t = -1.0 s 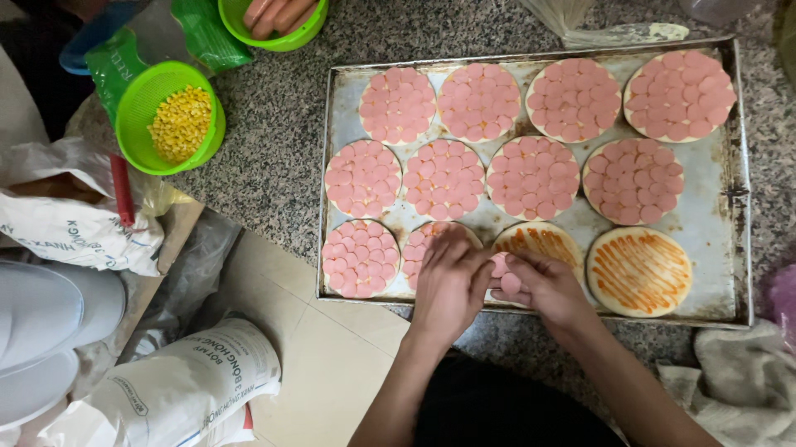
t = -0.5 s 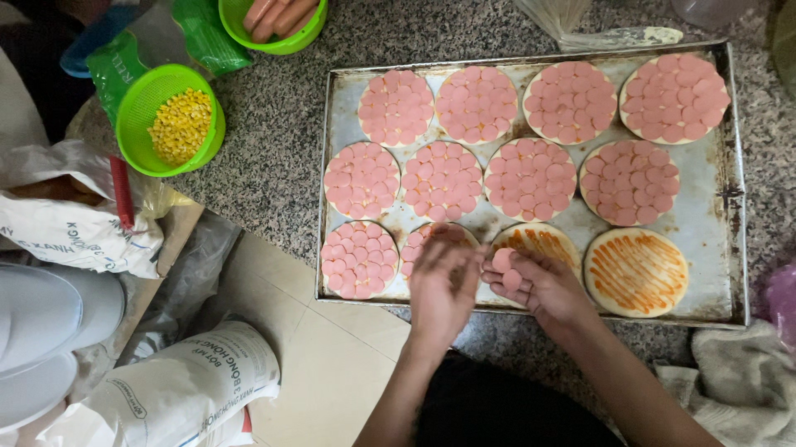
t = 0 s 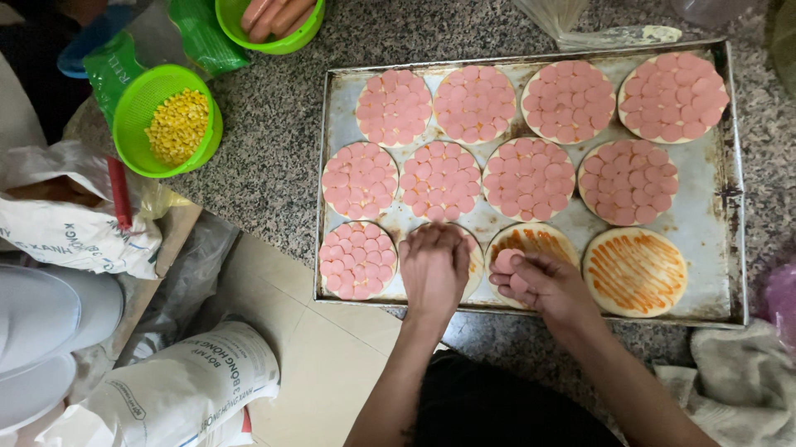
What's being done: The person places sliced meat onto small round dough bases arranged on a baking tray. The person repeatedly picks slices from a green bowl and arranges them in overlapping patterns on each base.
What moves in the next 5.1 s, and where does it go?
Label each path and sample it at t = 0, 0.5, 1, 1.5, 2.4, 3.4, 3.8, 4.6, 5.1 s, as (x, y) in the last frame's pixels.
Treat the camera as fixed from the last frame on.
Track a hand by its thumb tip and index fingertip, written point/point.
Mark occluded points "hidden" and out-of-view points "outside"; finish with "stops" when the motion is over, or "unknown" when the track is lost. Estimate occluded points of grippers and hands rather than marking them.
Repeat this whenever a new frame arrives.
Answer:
handful of pink sausage slices: (511, 272) (510, 280) (513, 275) (518, 277) (515, 283) (502, 293) (516, 273) (505, 295) (496, 293)
left hand: (468, 244)/(463, 241) (497, 257)/(494, 242) (491, 275)/(490, 271) (473, 258)/(465, 260) (461, 265)/(467, 261) (486, 282)/(475, 284) (440, 281)/(435, 290) (457, 286)/(447, 281) (467, 279)/(463, 277)
right hand: (511, 256)/(508, 259) (511, 255)/(503, 257) (504, 256)/(502, 259) (514, 259)/(515, 259) (510, 258)/(504, 261) (499, 276)/(492, 277) (515, 269)/(502, 250) (500, 278)/(496, 274) (494, 277)/(483, 276)

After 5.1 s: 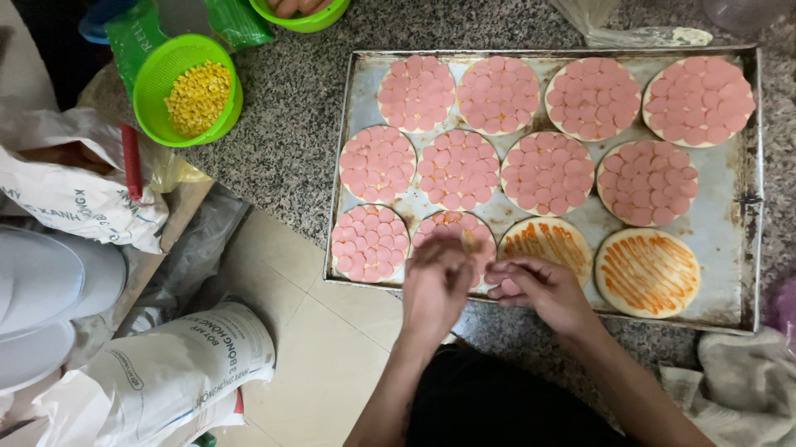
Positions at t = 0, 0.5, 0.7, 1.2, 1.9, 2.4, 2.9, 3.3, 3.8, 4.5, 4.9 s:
handful of pink sausage slices: (506, 284) (514, 273) (511, 267) (500, 278) hidden hidden hidden hidden hidden hidden hidden
small pinch of pink sausage slices: hidden hidden hidden hidden hidden hidden hidden hidden hidden (706, 337) (547, 331)
left hand: (481, 267)/(477, 264) (470, 235)/(465, 231) (469, 233)/(461, 231) (497, 268)/(494, 258) (473, 250)/(467, 251) (468, 249)/(455, 235) (461, 289)/(458, 289) (540, 342)/(531, 334) (589, 381)/(578, 370) (662, 375)/(663, 368) (553, 341)/(548, 342)
right hand: (506, 268)/(494, 267) (511, 273)/(501, 260) (510, 267)/(505, 259) (499, 273)/(496, 263) (503, 272)/(498, 269) (505, 271)/(501, 267) (705, 268)/(691, 259) outside outside (726, 340)/(715, 323) (555, 325)/(546, 314)

